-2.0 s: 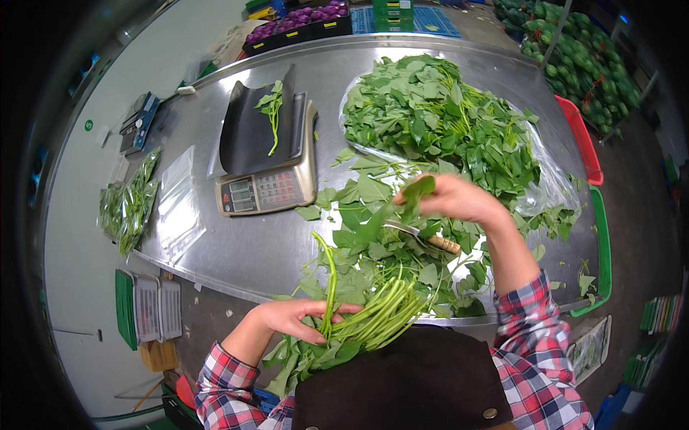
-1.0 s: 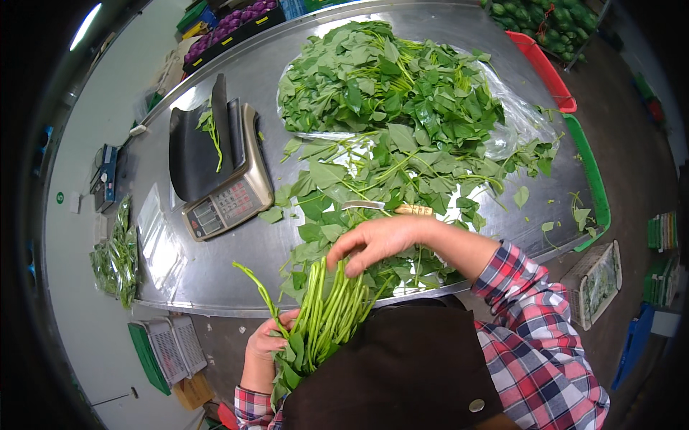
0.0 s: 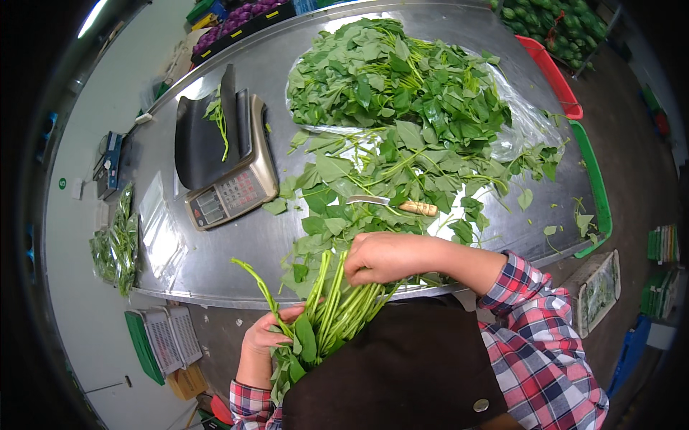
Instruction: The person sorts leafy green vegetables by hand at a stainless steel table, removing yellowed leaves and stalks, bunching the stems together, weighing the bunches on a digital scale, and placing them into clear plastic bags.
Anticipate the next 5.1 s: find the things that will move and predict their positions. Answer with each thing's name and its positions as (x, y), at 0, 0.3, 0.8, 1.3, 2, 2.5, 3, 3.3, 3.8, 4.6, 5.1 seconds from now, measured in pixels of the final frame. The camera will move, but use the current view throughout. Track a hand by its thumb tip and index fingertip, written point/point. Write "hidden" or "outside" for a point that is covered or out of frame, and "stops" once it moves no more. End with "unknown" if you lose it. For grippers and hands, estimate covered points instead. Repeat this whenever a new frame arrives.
bunch of leafy green stems: (321, 322) (321, 319) (329, 332) (323, 328) (342, 196) (343, 231) (321, 233) (330, 214) (339, 217) (311, 235) (297, 240)
left hand: (289, 344)/(302, 309) (285, 340)/(298, 308) (312, 342)/(355, 322) (314, 326)/(365, 314) (332, 288)/(351, 290) (365, 287)/(374, 279) (357, 282)/(365, 279) (369, 283)/(381, 282) (344, 269)/(356, 252) (348, 270)/(360, 263) (350, 274)/(357, 270)
right hand: (359, 283)/(356, 274) (364, 257)/(364, 247) (302, 277)/(300, 264) (400, 325)/(396, 302) (365, 249)/(367, 256) (362, 299)/(386, 305) (376, 272)/(381, 285) (355, 234)/(332, 244) (312, 271)/(317, 258) (363, 295)/(352, 279) (363, 246)/(359, 232)

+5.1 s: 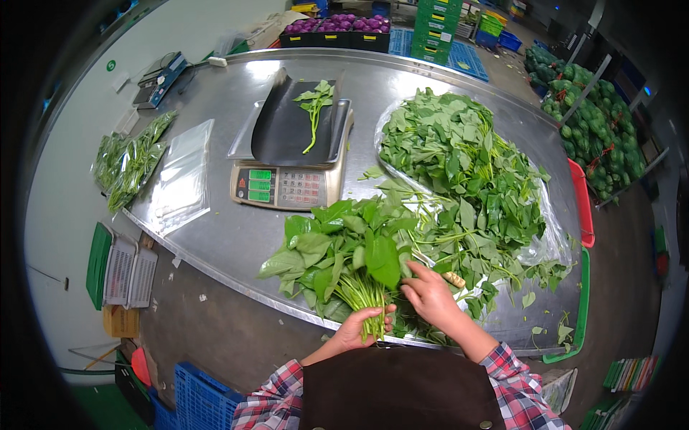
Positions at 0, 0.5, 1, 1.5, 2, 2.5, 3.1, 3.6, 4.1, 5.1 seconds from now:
bunch of leafy green stems: (342, 260) (340, 251) (347, 255) (330, 256) (337, 253) (346, 250) (344, 250) (340, 252) (340, 250) (319, 247)
left hand: (378, 309)/(386, 308) (379, 302)/(384, 302) (384, 307)/(391, 312) (362, 293)/(376, 302) (379, 306)/(386, 313) (384, 308)/(391, 315) (370, 307)/(378, 301) (369, 295)/(376, 294) (375, 302)/(380, 304) (351, 289)/(357, 294)
right hand: (406, 290)/(407, 277) (383, 263)/(379, 250) (365, 266)/(372, 259) (387, 319)/(380, 318) (379, 237)/(377, 237) (373, 257)/(368, 248) (383, 303)/(387, 299) (360, 298)/(370, 294) (357, 264)/(363, 258) (424, 324)/(417, 301)

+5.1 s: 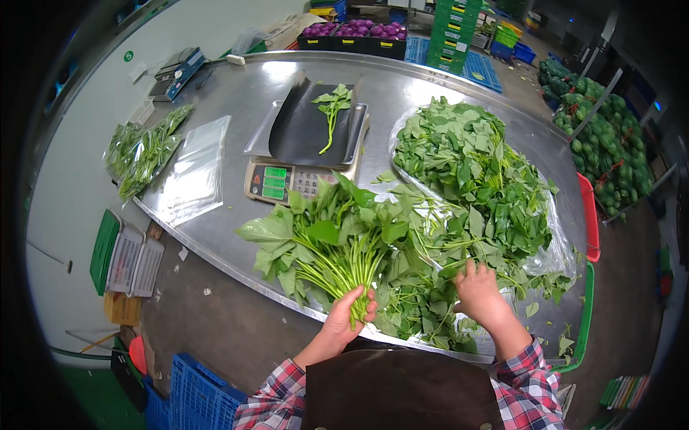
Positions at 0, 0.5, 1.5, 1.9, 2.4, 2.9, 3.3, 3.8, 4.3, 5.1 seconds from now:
bunch of leafy green stems: (332, 245) (386, 251) (349, 286) (361, 279) (363, 277) (368, 280) (358, 264) (364, 246) (371, 244) (380, 246)
left hand: (360, 287)/(366, 293) (360, 296)/(357, 270) (361, 320)/(363, 322) (379, 318)/(385, 311) (386, 326)/(392, 319) (391, 316)/(404, 311) (393, 293)/(397, 296) (400, 284)/(405, 280) (412, 287)/(413, 294) (408, 286)/(409, 283)
right hand: (430, 326)/(424, 302) (368, 275)/(357, 269) (371, 317)/(362, 319) (376, 305)/(373, 320) (397, 286)/(394, 291) (420, 325)/(414, 325) (432, 339)/(429, 332) (364, 273)/(365, 266) (381, 263)/(381, 257) (405, 274)/(405, 268)

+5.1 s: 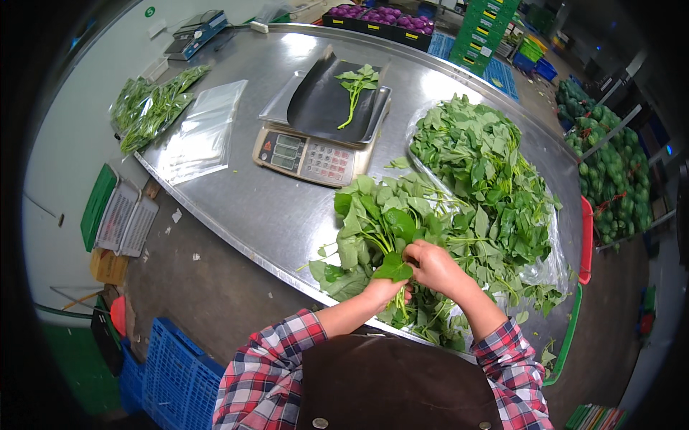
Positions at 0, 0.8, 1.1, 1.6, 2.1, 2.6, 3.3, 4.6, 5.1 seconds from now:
bunch of leafy green stems: (385, 231) (405, 224) (406, 222) (405, 218) (393, 215) (401, 219) (403, 220) (398, 224) (388, 229)
left hand: (409, 276)/(409, 273) (416, 271)/(414, 279) (420, 267)/(417, 274) (422, 267)/(418, 271) (420, 251)/(423, 240) (424, 255)/(430, 252) (438, 254)/(442, 249) (428, 274)/(428, 266) (418, 270)/(420, 274)
right hand: (409, 262)/(409, 257) (386, 221)/(389, 218) (379, 230)/(375, 216) (377, 227)/(373, 220) (409, 252)/(395, 241) (439, 256)/(434, 250) (407, 227)/(405, 221) (405, 254)/(408, 249) (420, 234)/(417, 222)

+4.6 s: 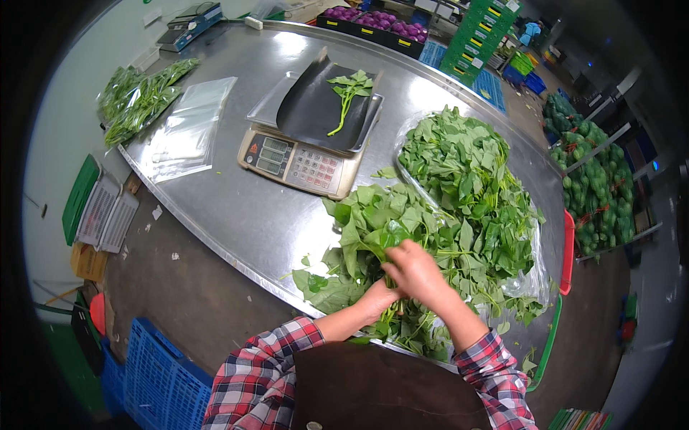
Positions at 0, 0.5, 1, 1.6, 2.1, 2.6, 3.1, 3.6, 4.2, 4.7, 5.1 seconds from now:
bunch of leafy green stems: (382, 234) (372, 240) (377, 242) (374, 241) (378, 238) (381, 237) (374, 241) (381, 235) (375, 240) (372, 238) (359, 248)
left hand: (412, 285)/(411, 277) (402, 282)/(404, 285) (394, 288)/(401, 281) (408, 291)/(410, 291) (408, 294)/(409, 286) (404, 290)/(407, 291) (403, 289)/(407, 288) (407, 290)/(405, 285) (393, 288)/(398, 289) (382, 303)/(383, 296) (367, 304)/(365, 293)
right hand: (390, 266)/(393, 261) (405, 246)/(402, 234) (370, 285)/(357, 278) (375, 264)/(379, 259) (375, 266)/(375, 247) (359, 255)/(376, 237) (376, 260)/(375, 250) (382, 266)/(388, 255) (421, 288)/(421, 278) (407, 285)/(413, 285) (404, 276)/(396, 273)

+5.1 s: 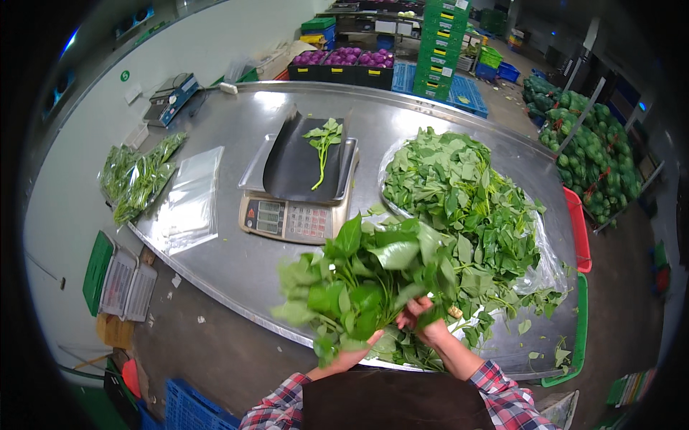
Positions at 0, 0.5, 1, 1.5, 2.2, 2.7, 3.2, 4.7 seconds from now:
bunch of leafy green stems: (364, 285) (347, 321) (336, 320) (297, 263) (281, 245) (279, 241) (295, 257) (300, 133)
left hand: (380, 335)/(378, 325) (327, 308)/(324, 299) (317, 305)/(319, 297) (323, 315)/(333, 312) (306, 303)/(318, 295) (316, 293)/(318, 282) (333, 305)/(336, 296) (304, 167)/(280, 152)
right hand: (410, 302)/(403, 301) (381, 306)/(371, 301) (388, 236)/(375, 231) (361, 277)/(349, 278) (339, 312)/(342, 316) (288, 301)/(289, 290) (320, 299)/(323, 288) (377, 332)/(372, 327)

